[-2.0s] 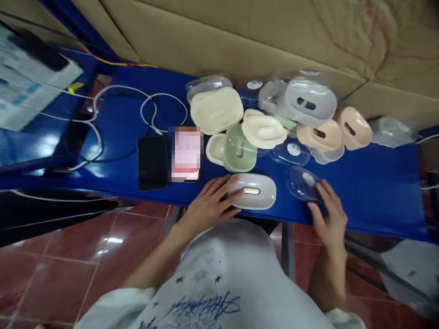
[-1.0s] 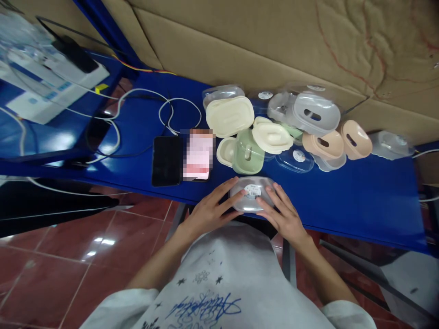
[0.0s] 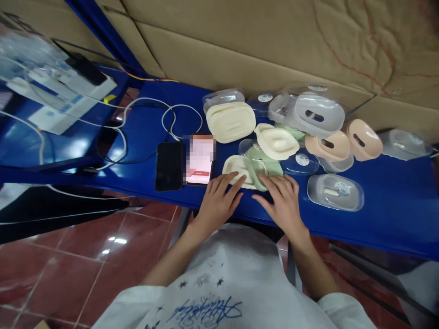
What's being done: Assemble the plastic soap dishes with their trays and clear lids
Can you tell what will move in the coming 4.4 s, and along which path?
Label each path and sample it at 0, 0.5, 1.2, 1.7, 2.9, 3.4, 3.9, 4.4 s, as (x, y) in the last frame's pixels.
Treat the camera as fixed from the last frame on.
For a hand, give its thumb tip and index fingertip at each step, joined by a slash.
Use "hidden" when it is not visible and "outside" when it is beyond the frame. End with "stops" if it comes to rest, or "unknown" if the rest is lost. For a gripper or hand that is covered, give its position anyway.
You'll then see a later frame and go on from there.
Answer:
green soap dish: (263, 168) (249, 180) (243, 181) (244, 184) (245, 182) (249, 187) (249, 190) (260, 198)
clear lid with sticker: (247, 149) (247, 149) (247, 149) (247, 149) (256, 187) (249, 186) (249, 187) (260, 196)
left hand: (241, 193)/(246, 178) (238, 199)/(246, 186) (238, 199)/(243, 193) (230, 201)/(243, 195) (237, 200)/(236, 177) (239, 203)/(244, 180) (239, 205)/(245, 185) (249, 214)/(254, 191)
right hand: (256, 195)/(258, 176) (266, 202)/(251, 190) (250, 198)/(240, 180) (252, 201)/(239, 192) (254, 210)/(247, 194) (268, 212)/(242, 208) (252, 209)/(244, 192) (263, 216)/(262, 195)

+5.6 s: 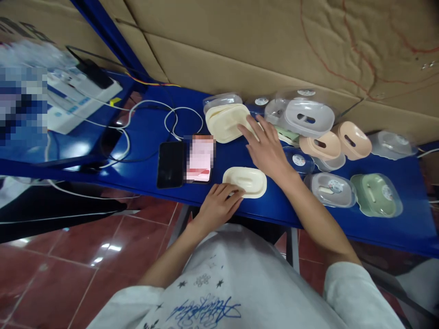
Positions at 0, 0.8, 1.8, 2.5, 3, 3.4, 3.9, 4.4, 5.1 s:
gray soap dish: (309, 117) (253, 176) (245, 183) (249, 189) (340, 196) (408, 201) stops
clear lid with sticker: (298, 163) (298, 163) (277, 170) (250, 189) (339, 195) (411, 200) stops
peach soap dish: (320, 144) (320, 144) (320, 144) (320, 144) (320, 144) (320, 144) (321, 144) (257, 178) (254, 179)
cream oval tray: (256, 132) (256, 132) (256, 132) (256, 132) (256, 132) (264, 142) (263, 175) hidden hidden
left hand: (240, 198)/(245, 193) (236, 197)/(241, 184) (236, 200)/(242, 185) (238, 203)/(241, 177) (251, 196)/(261, 178) (259, 180)/(264, 160) (242, 197)/(248, 189) (244, 197)/(252, 177) (232, 154)/(239, 132)
right hand: (252, 144)/(236, 128) (260, 196)/(251, 187) (275, 185)/(281, 162) (253, 206)/(244, 189) unknown

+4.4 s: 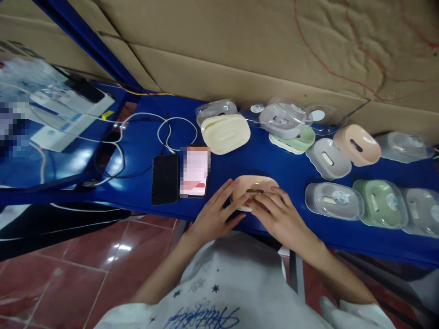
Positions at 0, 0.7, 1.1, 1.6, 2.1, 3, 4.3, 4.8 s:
peach soap dish: (255, 192) (252, 192) (252, 191) (262, 184) (264, 186) (255, 199) (259, 203) hidden
clear lid with sticker: (285, 116) (285, 116) (285, 116) (285, 116) (285, 116) (258, 197) (261, 203) hidden
cream oval tray: (227, 133) (228, 132) (238, 155) (240, 158) (234, 162) stops
left hand: (242, 212)/(249, 193) (228, 166)/(234, 143) (237, 169)/(241, 154) (238, 169)/(239, 166) (252, 206)/(259, 197) (244, 213)/(253, 197) (243, 221)/(248, 203) (242, 196)/(245, 177)
right hand: (258, 212)/(245, 203) (258, 211)/(254, 194) (259, 209)/(255, 195) (276, 201)/(275, 183) (304, 155)/(313, 130) (266, 220)/(261, 205) (272, 220)/(269, 207) unknown

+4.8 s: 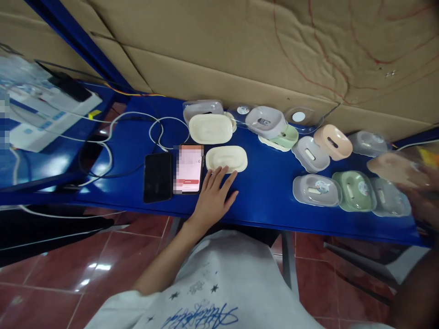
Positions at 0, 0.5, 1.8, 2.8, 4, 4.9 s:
cream oval tray: (226, 159) (238, 176) (247, 199) hidden hidden hidden
gray soap dish: (265, 122) (265, 122) (248, 184) (242, 187) (263, 160) (261, 157)
clear lid with sticker: (242, 114) (242, 114) (242, 114) (249, 157) (264, 158) (262, 155)
cream oval tray: (211, 129) (211, 129) (211, 129) (211, 129) (209, 127) (236, 193)
left hand: (235, 190)/(237, 172) (237, 195)/(241, 187) (238, 202)/(245, 189) (232, 201)/(234, 180) (214, 145)/(218, 138) (231, 211)/(243, 207)

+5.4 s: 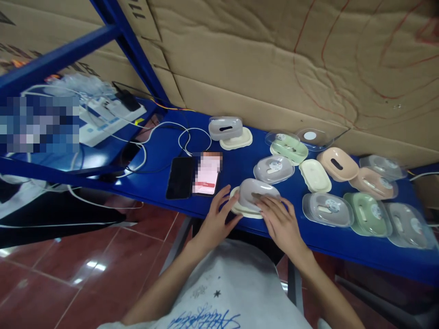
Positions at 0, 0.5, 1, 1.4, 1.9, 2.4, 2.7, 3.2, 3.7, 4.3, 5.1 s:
gray soap dish: (274, 169) (274, 169) (274, 169) (274, 169) (274, 169) (274, 169) (274, 169) (274, 169) (274, 170) (253, 172) (242, 158)
clear lid with sticker: (274, 167) (274, 167) (274, 167) (274, 167) (274, 167) (274, 167) (274, 167) (274, 167) (275, 167) (253, 169) (242, 156)
gray soap dish: (259, 196) (250, 196) (252, 196) (253, 196) (251, 199) (253, 198) (254, 200) (279, 208) (426, 284) (379, 226) (382, 224)
clear lid with sticker: (226, 125) (226, 125) (236, 127) (253, 193) (252, 198) (255, 197) (255, 198) (281, 208) (430, 285) (383, 225) (385, 223)
left hand: (239, 213)/(240, 196) (232, 175)/(238, 163) (229, 142)/(233, 125) (249, 212)/(255, 191) (244, 214)/(248, 202) (245, 213)/(251, 202) (244, 214)/(249, 204) (249, 217)/(254, 200) (264, 196)/(273, 181) (250, 182)/(249, 170) (296, 235)/(297, 221)
right hand: (264, 215)/(255, 205) (254, 216)/(246, 205) (258, 213)/(265, 192) (258, 214)/(265, 193) (262, 215)/(260, 198) (262, 215)/(266, 195) (261, 217)/(265, 197) (286, 228)/(297, 215) (388, 278)/outside (364, 238)/(398, 233) (305, 182)/(307, 179)

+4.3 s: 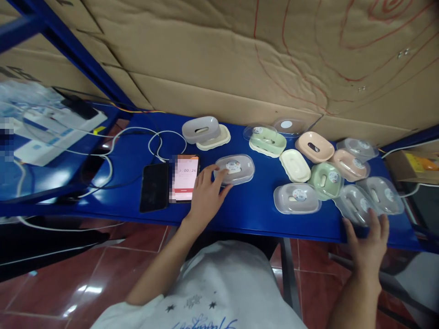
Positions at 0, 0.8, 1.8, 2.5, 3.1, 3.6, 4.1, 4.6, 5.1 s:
gray soap dish: (234, 170) (221, 157) stops
clear lid with sticker: (234, 167) (221, 155) stops
green soap dish: (268, 141) (268, 141) (248, 175) (229, 194) (229, 195) (229, 195) (249, 172) (266, 141) (266, 141)
cream oval tray: (295, 165) (288, 162) (231, 194) hidden hidden hidden hidden hidden hidden
clear lid with sticker: (260, 133) (260, 133) (260, 133) (260, 133) (246, 176) (230, 194) (251, 170) (265, 138) (265, 138)
gray soap dish: (200, 130) (200, 130) (200, 130) (200, 130) (200, 130) (200, 130) (200, 130) (202, 129) (231, 187)
cream oval tray: hidden hidden (256, 167) (256, 167) (256, 167) (256, 167) (259, 169) (262, 171) (243, 200)
left hand: (230, 182)/(227, 169) (281, 228)/(281, 214) (223, 208)/(226, 191) (223, 210)/(227, 197) (223, 210)/(215, 185) (222, 209)/(218, 185) (208, 194)/(206, 171) (197, 137)/(199, 131) (223, 203)/(230, 196)
right hand: (345, 218)/(373, 209) (286, 173)/(288, 170) (259, 193)/(255, 184) (249, 163)/(248, 148) (257, 193)/(248, 168) (245, 210)/(229, 191) (259, 187)/(251, 162) (265, 164)/(266, 152) (255, 215)/(239, 209)

